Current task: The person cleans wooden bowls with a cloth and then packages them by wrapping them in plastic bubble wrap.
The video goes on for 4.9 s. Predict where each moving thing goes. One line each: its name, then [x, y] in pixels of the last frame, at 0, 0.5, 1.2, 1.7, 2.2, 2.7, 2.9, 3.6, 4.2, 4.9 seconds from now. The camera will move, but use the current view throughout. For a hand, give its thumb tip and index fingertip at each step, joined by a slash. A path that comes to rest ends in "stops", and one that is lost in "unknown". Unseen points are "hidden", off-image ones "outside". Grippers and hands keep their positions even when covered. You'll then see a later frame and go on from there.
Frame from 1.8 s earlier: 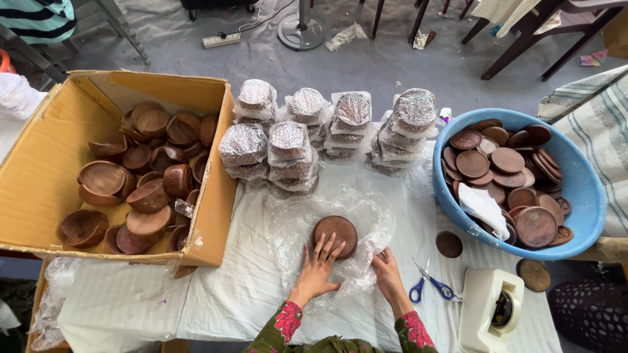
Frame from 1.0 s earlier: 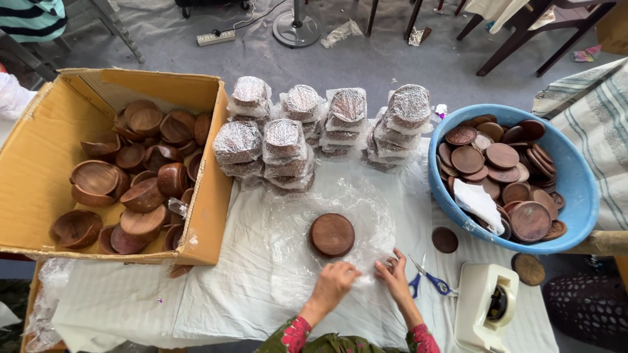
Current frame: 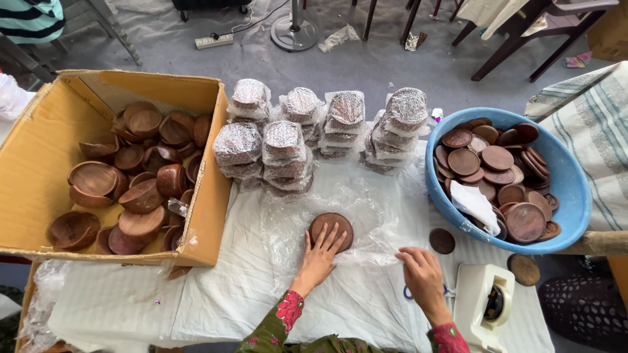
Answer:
round wooden bowl with lid: [331, 233] [331, 233] [331, 233] [330, 234] [334, 241] [352, 246] [369, 243] [410, 270] [425, 284] [348, 269]
clear bubble wrap sheet: [334, 235] [335, 255] [332, 249] [332, 249] [332, 249] [332, 249] [332, 249] [332, 253] [296, 244] [288, 244]
left hand: [336, 264]/[345, 232] [312, 336]/[316, 323] [304, 261]/[288, 229] [319, 240]/[306, 229] [323, 247]/[311, 227] [317, 247]/[311, 233] [328, 255]/[319, 240] [310, 305]/[314, 301] [363, 247]/[361, 248] [316, 286]/[302, 262]
right hand: [405, 261]/[399, 255] [399, 316]/[400, 297] [363, 248]/[370, 220] [340, 232]/[349, 220] [340, 235]/[345, 231] [361, 240]/[360, 240] [384, 239]/[375, 240] [431, 270]/[418, 266] [448, 286]/[434, 277] [364, 262]/[353, 259]

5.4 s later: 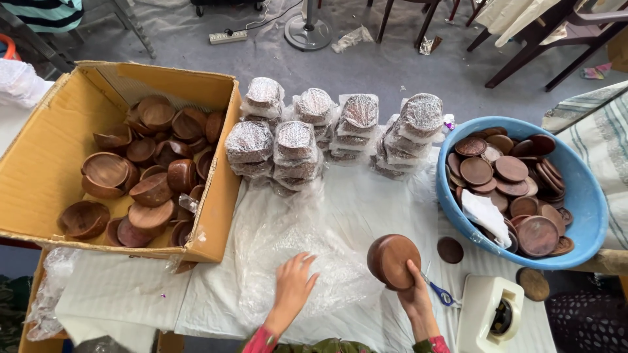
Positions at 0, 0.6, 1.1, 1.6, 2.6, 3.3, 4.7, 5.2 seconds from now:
round wooden bowl with lid: [394, 261] [353, 287] [377, 264] [352, 230] [345, 248] [346, 243] stops
clear bubble wrap sheet: [299, 257] [316, 240] [310, 251] [328, 253] [336, 248] [336, 248] [338, 250] [340, 236]
left hand: [319, 275]/[313, 255] [391, 251]/[394, 238] [351, 293]/[341, 258] [368, 308]/[357, 271] [330, 306]/[325, 286] [271, 295]/[231, 283] [284, 217]/[279, 214] [260, 191]/[257, 191]
right hand: [412, 264]/[403, 257] [359, 280]/[362, 268] [390, 259]/[382, 259] [362, 228]/[361, 220] [351, 244]/[357, 231] [409, 287]/[442, 269] [375, 205]/[396, 194] [402, 196]/[402, 198]

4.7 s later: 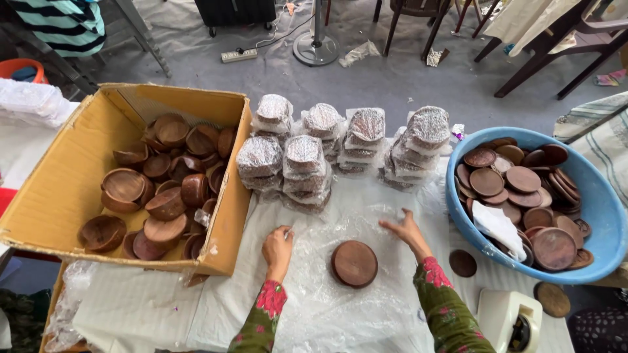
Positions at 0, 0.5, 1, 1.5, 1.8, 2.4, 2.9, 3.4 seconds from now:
clear bubble wrap sheet: [347, 265] [349, 250] [348, 250] [350, 250] [350, 250] [351, 246] [346, 247] [346, 247]
left hand: [292, 231]/[288, 228] [268, 206]/[266, 206] [341, 219]/[339, 211] [342, 214]/[335, 210] [339, 210]/[332, 209] [341, 208]/[332, 207] [332, 214]/[323, 195] [332, 322]/[332, 306]
right hand: [383, 219]/[405, 207] [411, 209]/[411, 211] [358, 215]/[348, 195] [361, 214]/[365, 210] [365, 212]/[368, 209] [376, 204]/[376, 202] [381, 209]/[387, 190] [408, 291]/[421, 276]

